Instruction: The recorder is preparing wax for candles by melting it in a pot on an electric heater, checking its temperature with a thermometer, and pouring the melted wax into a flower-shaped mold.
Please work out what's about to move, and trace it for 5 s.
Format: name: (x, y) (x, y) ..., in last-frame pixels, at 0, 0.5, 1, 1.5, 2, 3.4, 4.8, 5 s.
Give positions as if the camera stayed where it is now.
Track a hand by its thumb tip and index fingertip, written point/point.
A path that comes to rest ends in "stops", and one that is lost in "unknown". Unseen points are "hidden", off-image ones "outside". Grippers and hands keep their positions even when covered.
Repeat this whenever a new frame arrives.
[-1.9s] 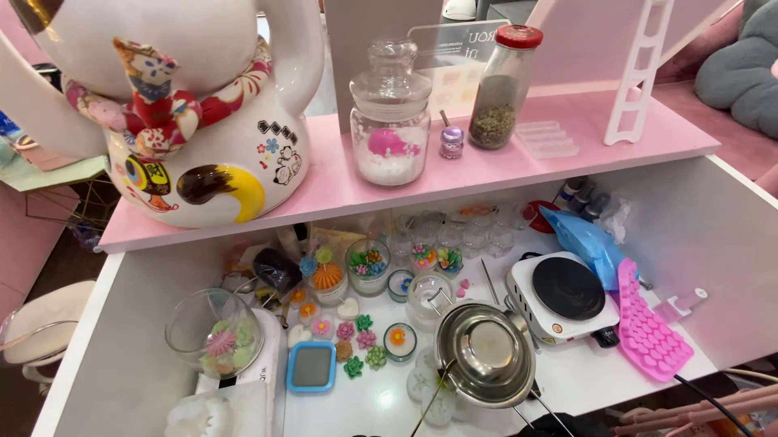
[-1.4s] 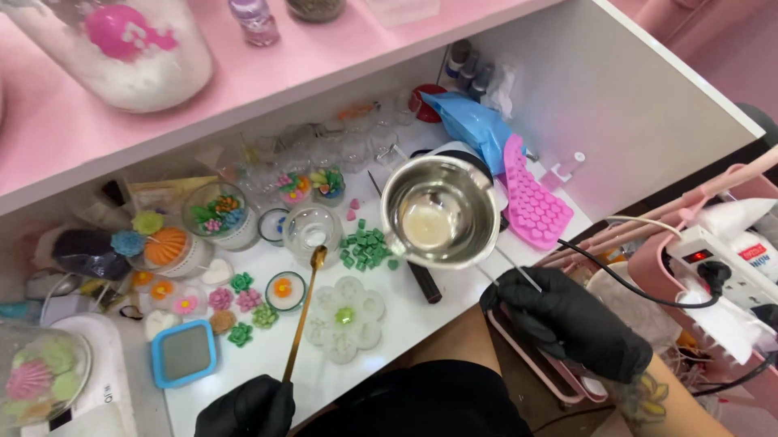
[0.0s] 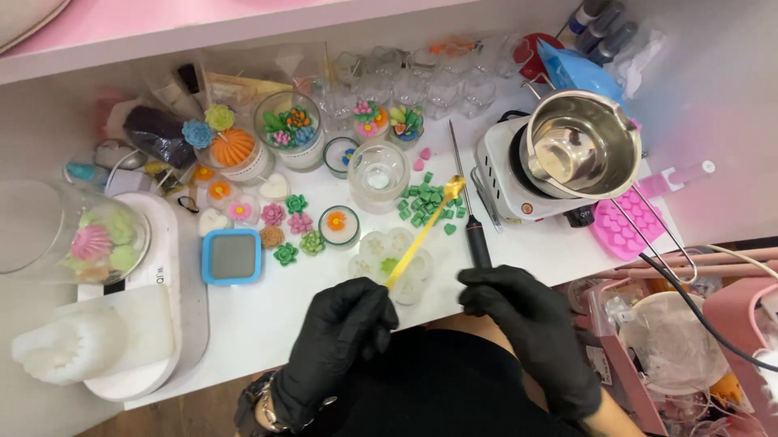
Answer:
long gold spoon: (421, 237) (466, 246) (680, 180) (639, 167) (623, 157) (603, 164) stops
clear glass wax jar: outside outside outside outside outside outside (299, 280) (282, 311)
glass lid with knob: outside outside outside outside outside outside (429, 193) (435, 237)
pink plastic scoop: outside outside outside outside outside outside (281, 280) (278, 306)
left hand: (379, 296)/(389, 309) (439, 346)/(442, 341) (307, 321)/(307, 326) (308, 331)/(308, 322) (309, 313)/(306, 315) (306, 310)/(292, 309) (269, 274)/(336, 225) (287, 306)/(320, 235)
right hand: (481, 295)/(469, 273) (472, 290)/(455, 293) (695, 244)/(663, 246) (684, 193)/(694, 200) (649, 155)/(665, 155) (630, 23)/outside (380, 309)/(391, 199) (377, 289)/(386, 180)

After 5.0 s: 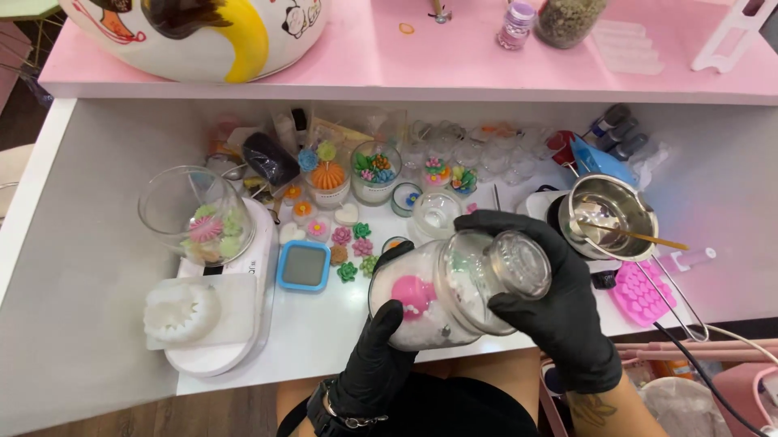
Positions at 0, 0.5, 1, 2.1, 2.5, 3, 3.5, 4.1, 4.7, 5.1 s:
clear glass wax jar: (430, 295) (406, 302) (378, 307) (612, 185) (644, 169) (650, 179) (656, 185) (650, 182) (647, 186) (653, 191)
glass lid with knob: (498, 274) (507, 88) (397, 48) stops
pink plastic scoop: (413, 295) (391, 300) (363, 299) (646, 161) (647, 161) (656, 166) (642, 198) (635, 177) (644, 177) (627, 192)
left hand: (393, 305)/(407, 255) (343, 287)/(392, 249) (313, 281)/(375, 249) (616, 134)/(652, 158) (661, 113)/(677, 139) (681, 133)/(660, 144) (703, 145)/(671, 142) (693, 136)/(682, 150) (684, 140)/(661, 157) (690, 143)/(687, 164)
right hand: (481, 297)/(493, 215) (478, 91)/(490, 49) unknown

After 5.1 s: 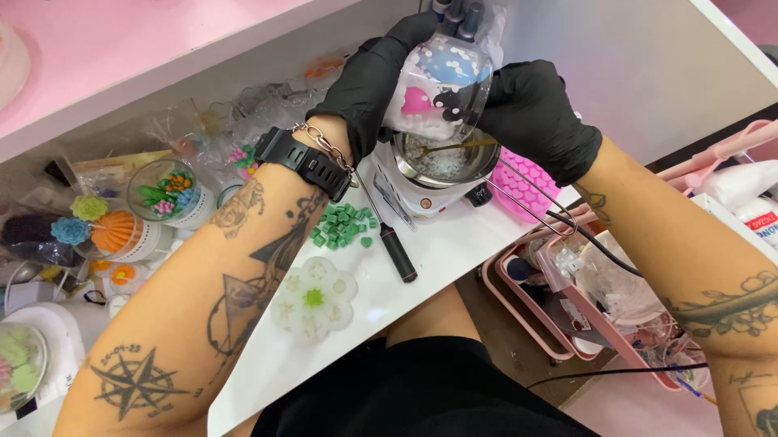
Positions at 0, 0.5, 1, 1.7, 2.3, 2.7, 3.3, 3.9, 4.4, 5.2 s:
clear glass wax jar: (439, 89) (438, 87) (441, 93) (439, 92) (441, 91) (453, 89) (446, 91) (424, 67) (408, 67) (408, 78)
pink plastic scoop: (417, 102) (432, 69) (443, 113) (441, 117) (452, 119) (440, 67) (451, 125) (416, 81) (413, 93) (411, 103)
left hand: (426, 19)/(453, 43) (428, 19)/(456, 41) (440, 22)/(453, 42) (438, 26)/(433, 36) (437, 35)/(403, 24) (440, 26)/(453, 27) (449, 34)/(445, 33) (412, 21)/(450, 42) (392, 76)/(434, 87) (337, 182)/(385, 184)
right hand: (454, 109)/(457, 101) (475, 95)/(480, 82) (496, 122)/(490, 108) (491, 128)/(485, 113) (499, 133)/(492, 115) (470, 96)/(475, 87) (502, 130)/(489, 122) (513, 78)/(510, 45) (483, 220)/(505, 197) (486, 190)/(493, 191)

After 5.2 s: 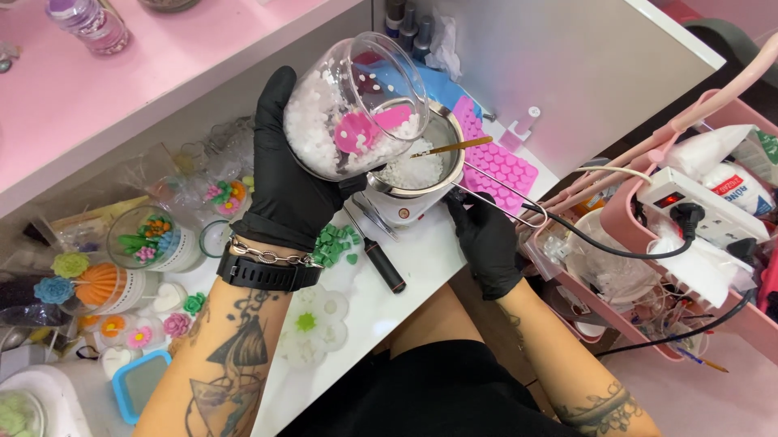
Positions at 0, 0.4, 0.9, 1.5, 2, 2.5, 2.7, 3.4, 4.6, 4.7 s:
long gold spoon: (451, 147) (451, 147) (451, 147) (446, 127) (474, 109) (403, 91) (387, 82) (491, 93) (353, 186) (353, 186)
clear glass wax jar: (355, 107) (353, 105) (356, 112) (353, 108) (343, 104) (361, 109) (360, 110) (329, 109) (347, 102) (348, 99)
pink plastic scoop: (362, 130) (359, 128) (356, 130) (353, 126) (338, 123) (351, 124) (350, 124) (329, 122) (334, 91) (331, 87)
left hand: (299, 216)/(349, 210) (298, 213)/(348, 208) (306, 198)/(353, 194) (298, 115)/(361, 115) (289, 66)/(359, 65) (299, 68)/(345, 69) (300, 69)/(351, 71) (272, 62)/(343, 65) (291, 55)/(366, 44) (291, 55)/(368, 46)
right hand: (452, 202)/(459, 201) (455, 194)/(446, 209) (479, 300)/(472, 313) (471, 149)/(481, 140) (546, 115)/(552, 105) (452, 84)/(447, 86) (450, 81)/(441, 81) (572, 73)/(561, 79) (364, 107)/(388, 94) (360, 102)/(372, 83)

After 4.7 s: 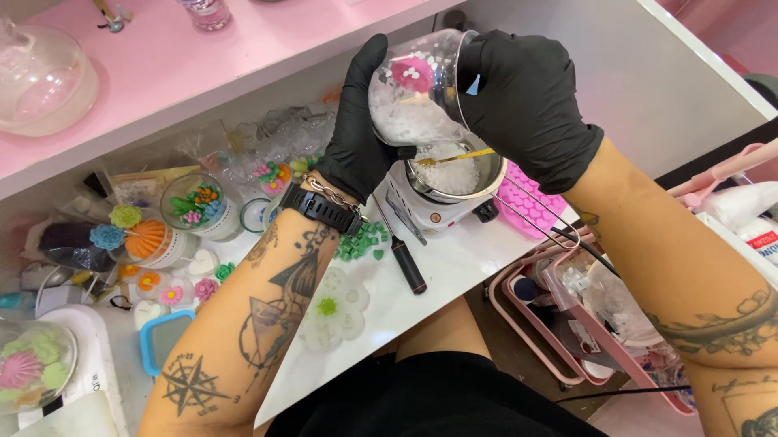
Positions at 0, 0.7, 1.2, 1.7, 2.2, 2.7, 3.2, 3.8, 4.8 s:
clear glass wax jar: (421, 89) (431, 88) (432, 90) (445, 106) (434, 105) (431, 99) (440, 101) (436, 99) (444, 100)
pink plastic scoop: (412, 74) (403, 100) (424, 74) (423, 121) (459, 127) (416, 89) (428, 124) (433, 101) (433, 103)
left hand: (378, 41)/(448, 41) (392, 34)/(448, 39) (405, 34)/(448, 44) (432, 54)/(435, 61) (418, 50)/(414, 56) (407, 43)/(420, 51) (425, 44)/(431, 54) (419, 42)/(423, 44) (432, 44)/(438, 59)
right hand: (436, 91)/(451, 75) (438, 111)/(448, 93) (456, 100)/(464, 88) (473, 126)/(454, 118) (506, 136)/(480, 125) (459, 106)/(467, 104) (478, 125)/(454, 117) (474, 121)/(468, 111) (486, 123)/(463, 106)

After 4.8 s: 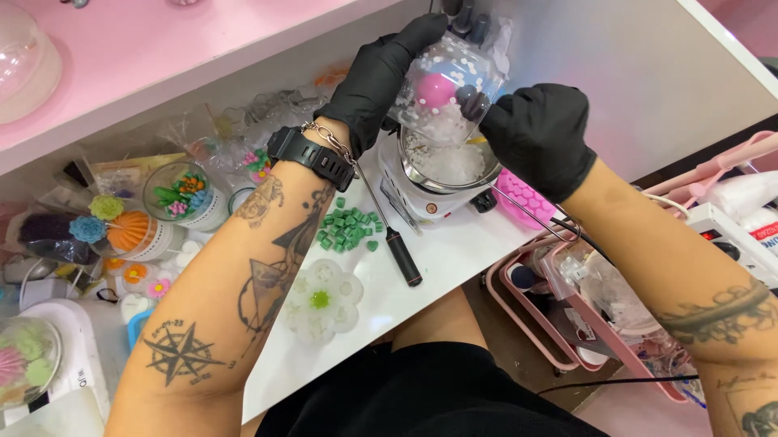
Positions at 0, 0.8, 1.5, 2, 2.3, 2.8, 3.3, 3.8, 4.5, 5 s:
clear glass wax jar: (446, 87) (445, 86) (442, 84) (445, 73) (441, 77) (446, 73) (452, 72) (448, 82) (452, 67) (452, 58)
pink plastic scoop: (435, 90) (454, 116) (464, 79) (453, 99) (442, 67) (437, 52) (436, 65) (450, 51) (482, 41) (459, 78)
left hand: (434, 28)/(441, 44) (432, 26)/(434, 44) (419, 27)/(437, 36) (411, 23)/(435, 26) (411, 13)/(452, 31) (418, 7)/(457, 32) (426, 9)/(459, 32) (437, 2)/(478, 42) (416, 2)/(461, 23) outside/(479, 6)
right hand: (489, 112)/(466, 94) (512, 131)/(477, 107) (503, 88)/(503, 85) (502, 108)/(496, 92) (487, 91)/(488, 77) (469, 93)/(472, 76) (479, 84)/(505, 91) (503, 88)/(512, 68) (525, 68)/(514, 70) (520, 77)/(502, 60)

